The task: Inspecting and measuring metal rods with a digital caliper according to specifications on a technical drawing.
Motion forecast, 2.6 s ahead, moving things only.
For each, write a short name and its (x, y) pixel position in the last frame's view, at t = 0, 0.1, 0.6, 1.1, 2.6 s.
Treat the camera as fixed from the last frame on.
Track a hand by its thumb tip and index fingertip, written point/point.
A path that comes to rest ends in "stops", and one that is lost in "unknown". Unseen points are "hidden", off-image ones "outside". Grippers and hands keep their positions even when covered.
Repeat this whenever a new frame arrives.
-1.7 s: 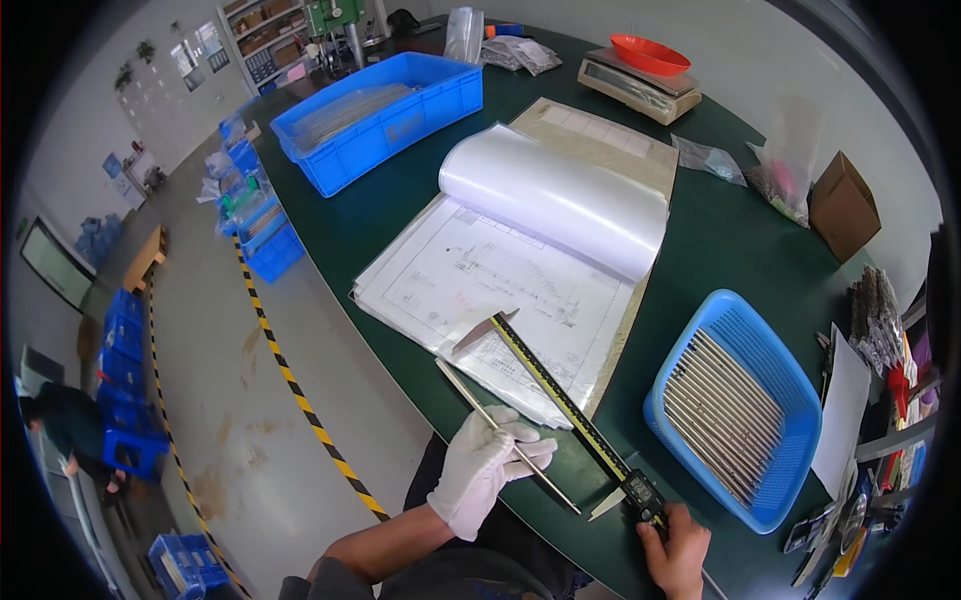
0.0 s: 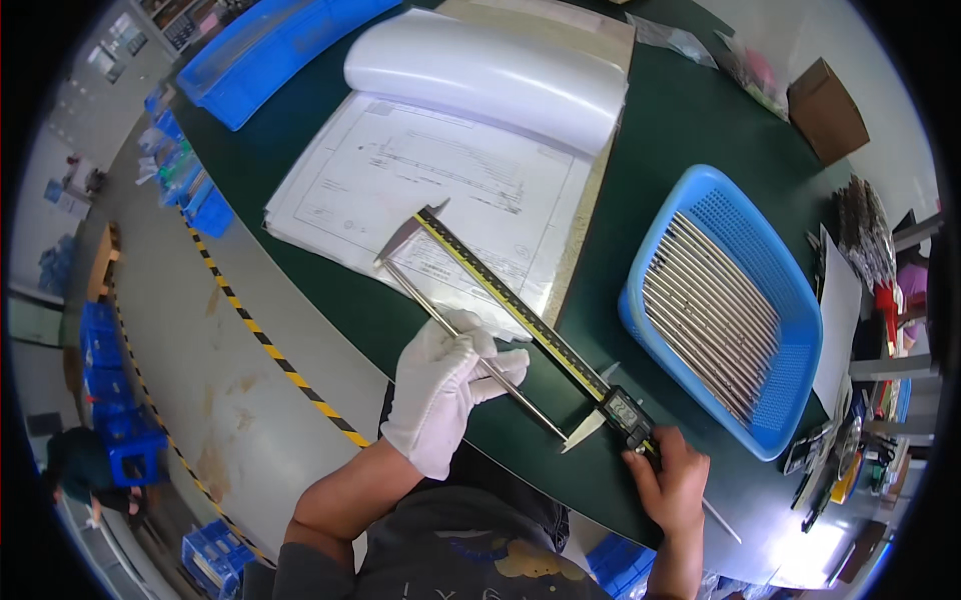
digital caliper: (559, 348) (558, 348) (552, 355) (546, 365) (559, 373)
left hand: (479, 335)/(482, 325) (479, 336)/(481, 325) (471, 340)/(481, 326) (457, 345)/(471, 323) (719, 330)/(700, 328)
right hand: (627, 455)/(652, 441) (628, 455)/(652, 442) (615, 457)/(648, 447) (606, 463)/(640, 452) (591, 449)/(617, 441)

